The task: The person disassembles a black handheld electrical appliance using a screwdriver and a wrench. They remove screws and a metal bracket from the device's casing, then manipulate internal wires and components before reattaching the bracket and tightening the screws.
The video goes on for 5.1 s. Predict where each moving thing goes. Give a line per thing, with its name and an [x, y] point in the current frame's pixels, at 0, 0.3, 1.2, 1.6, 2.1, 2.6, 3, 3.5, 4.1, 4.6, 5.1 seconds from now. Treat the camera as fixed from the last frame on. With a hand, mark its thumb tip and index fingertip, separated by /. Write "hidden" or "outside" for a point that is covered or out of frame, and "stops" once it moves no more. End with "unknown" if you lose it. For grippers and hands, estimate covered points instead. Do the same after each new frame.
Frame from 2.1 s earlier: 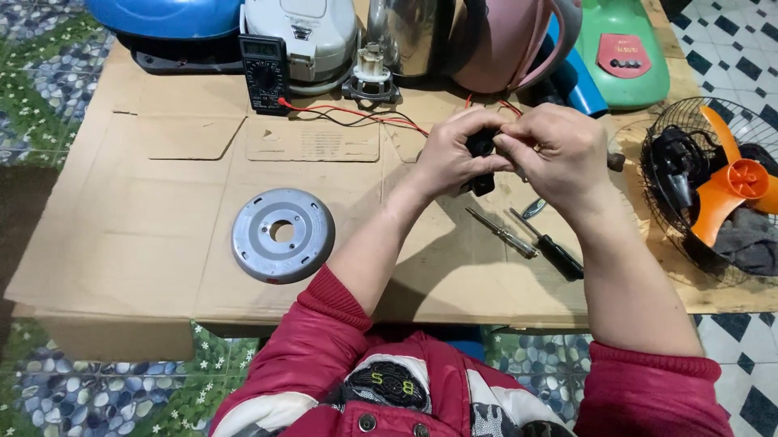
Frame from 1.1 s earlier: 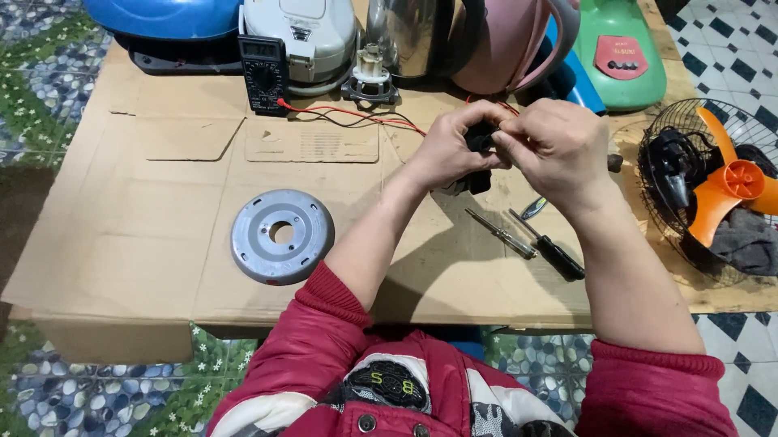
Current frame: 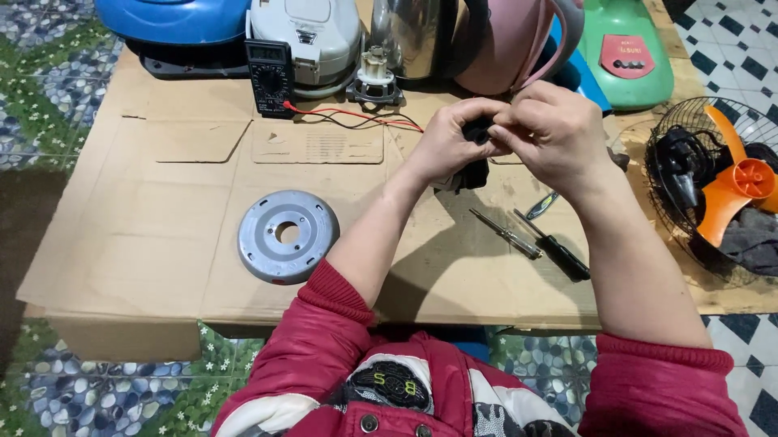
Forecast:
black cylindrical appliance with sticker: [472, 160] [470, 161] [475, 161] [482, 150] [482, 147] [479, 146] [478, 143] [478, 139] [478, 145] [464, 150] [465, 152]
left hand: [513, 145]/[511, 120] [501, 150]/[506, 127] [504, 143]/[504, 118] [502, 139]/[503, 115] [516, 135]/[504, 118] [501, 132]/[502, 107] [499, 125]/[494, 100] [504, 133]/[496, 95] [495, 132]/[495, 100] [487, 125]/[480, 96] [494, 131]/[478, 93]
right hand: [493, 124]/[503, 123] [497, 125]/[501, 120] [498, 117]/[513, 121] [497, 110]/[515, 119] [506, 123]/[509, 121] [494, 105]/[514, 118] [500, 115]/[496, 101] [499, 102]/[507, 105] [493, 94]/[507, 108] [506, 153]/[511, 98] [504, 110]/[503, 115]

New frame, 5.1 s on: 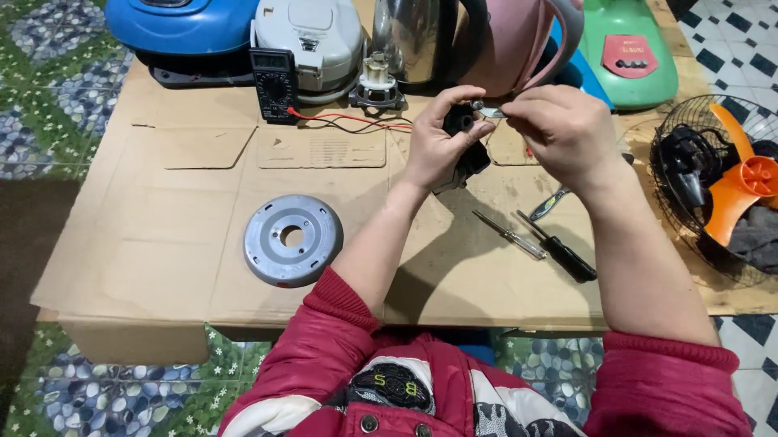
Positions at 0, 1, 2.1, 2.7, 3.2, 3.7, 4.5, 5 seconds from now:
black cylindrical appliance with sticker: [468, 151] [467, 136] [477, 143] [484, 154] [485, 150] [460, 162] [441, 161] [441, 159]
bent metal bracket: [492, 113] [488, 129] [483, 152] [482, 158] [483, 154] [457, 174] [452, 181] [453, 180]
clear-handled tester screwdriver: [509, 235] [509, 235] [509, 235] [509, 235] [509, 235] [500, 230] [542, 176] [539, 172]
left hand: [497, 129]/[481, 92] [511, 142]/[493, 99] [504, 127]/[499, 98] [517, 143]/[510, 114] [518, 133]/[509, 106] [490, 161]/[483, 128] [477, 165]/[474, 140] [480, 164]/[477, 136]
right hand: [507, 108]/[506, 113] [479, 141]/[483, 130] [500, 101]/[507, 106] [506, 119]/[520, 118] [499, 111]/[509, 111] [516, 240]/[516, 228] [554, 188]/[552, 181] [550, 181]/[549, 176]

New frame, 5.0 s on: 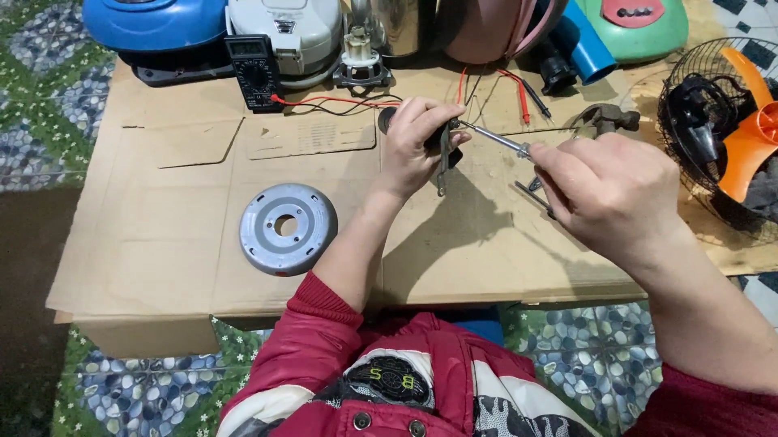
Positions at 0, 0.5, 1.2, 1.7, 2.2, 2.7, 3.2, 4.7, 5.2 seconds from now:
black cylindrical appliance with sticker: [428, 138] [428, 139] [417, 132] [398, 164] [392, 165] stops
bent metal bracket: [444, 159] [443, 158] [458, 170] [462, 204] [454, 219] [458, 216] [458, 213] hidden hidden
clear-handled tester screwdriver: [519, 148] [515, 146] [542, 152] [524, 203] [511, 218] [509, 223] [505, 215] [506, 230] [501, 228]
left hand: [471, 138]/[463, 109] [469, 137]/[462, 107] [487, 145]/[482, 121] [482, 193]/[481, 170] [460, 189]/[470, 187] [461, 180]/[475, 185] [454, 183]/[470, 184] [473, 204]/[470, 195] [469, 203]/[469, 190]
right hand: [544, 151]/[542, 146] [543, 145]/[538, 143] [573, 164]/[568, 154] [529, 212]/[527, 201] [516, 228]/[514, 222] [510, 237]/[516, 225] [510, 226]/[510, 218] [508, 239]/[505, 229] [502, 237]/[500, 229]

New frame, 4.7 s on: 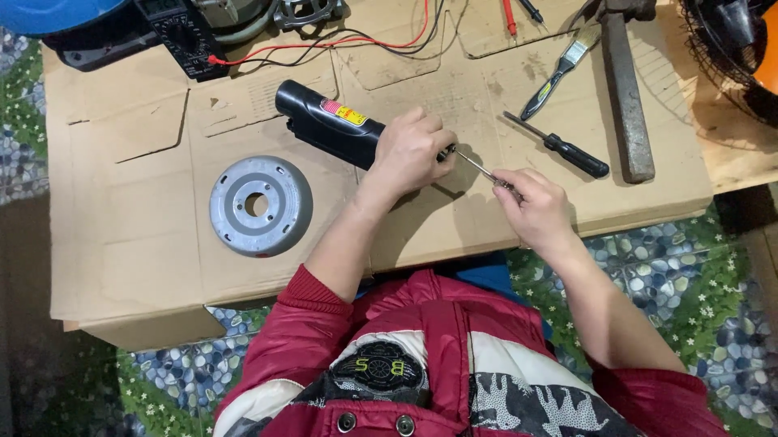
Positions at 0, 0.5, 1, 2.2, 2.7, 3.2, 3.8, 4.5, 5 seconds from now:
black cylindrical appliance with sticker: [349, 129] [342, 125] [305, 115] [319, 120] [336, 125] [331, 126] [334, 125] [339, 128] [339, 130]
clear-handled tester screwdriver: [492, 177] [484, 179] [449, 144] [464, 147] [493, 165] [472, 182] [490, 172] [484, 176] [480, 176]
left hand: [452, 153]/[446, 144] [446, 153]/[442, 139] [402, 118]/[402, 109] [423, 123]/[418, 115] [442, 143]/[434, 138] [434, 135]/[424, 137] [441, 136]/[434, 133] [439, 149]/[442, 142] [456, 167]/[445, 143]
right hand: [498, 186]/[493, 175] [489, 187]/[486, 177] [460, 151]/[455, 139] [494, 158]/[474, 148] [506, 183]/[491, 165] [484, 187]/[470, 173] [490, 189]/[490, 165] [490, 185]/[483, 173] [487, 187]/[482, 178]

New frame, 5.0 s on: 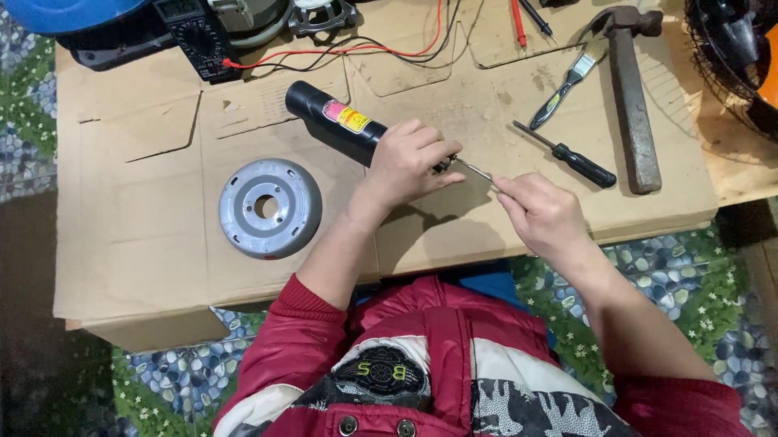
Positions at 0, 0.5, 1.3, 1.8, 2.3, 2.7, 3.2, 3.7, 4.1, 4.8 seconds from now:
clear-handled tester screwdriver: [492, 180] [494, 196] [494, 175] [495, 194] [495, 174] [495, 196] [503, 189] [506, 185] [498, 183] [493, 176]
left hand: [469, 170]/[459, 146] [468, 177]/[456, 155] [468, 155]/[460, 144] [465, 153]/[450, 150] [457, 147]/[446, 151] [457, 150]/[449, 155] [464, 147]/[450, 142] [453, 149]/[454, 145] [452, 164]/[449, 146] [451, 160]/[452, 149]

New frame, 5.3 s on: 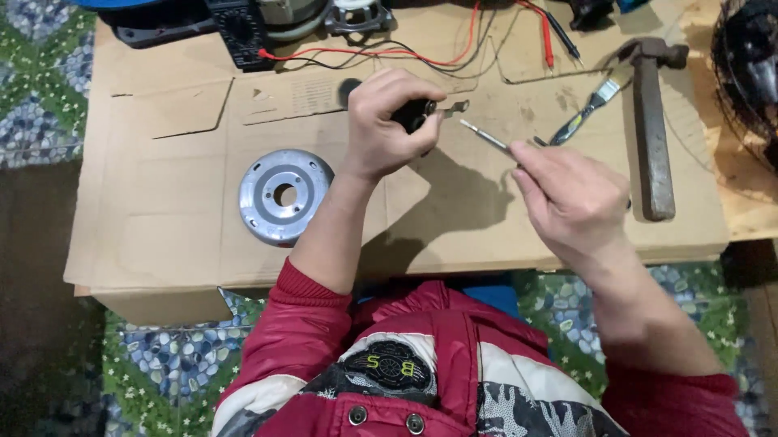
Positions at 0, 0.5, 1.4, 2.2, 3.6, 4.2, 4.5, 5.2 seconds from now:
black cylindrical appliance with sticker: [395, 112] [394, 111] [391, 111] [409, 122] [408, 100] [401, 100] [415, 114] [432, 124]
bent metal bracket: [452, 109] [451, 105] [468, 105] hidden [467, 96] [480, 97] hidden hidden
clear-handled tester screwdriver: [506, 149] [481, 128] [503, 129] [555, 183] [503, 128] [518, 127] [557, 167] [544, 215]
left hand: [435, 116]/[437, 98] [430, 115]/[430, 94] [452, 116]/[454, 98] [500, 146]/[509, 135] [452, 98]/[449, 81] [460, 110]/[459, 91] [503, 136]/[505, 127] [513, 172]/[516, 167]
right hand: [521, 166]/[517, 144] [503, 133]/[492, 115] [542, 136]/[516, 109] [569, 197]/[552, 176] [516, 138]/[507, 124] [552, 140]/[534, 109] [573, 188]/[568, 165] [546, 229]/[543, 206]

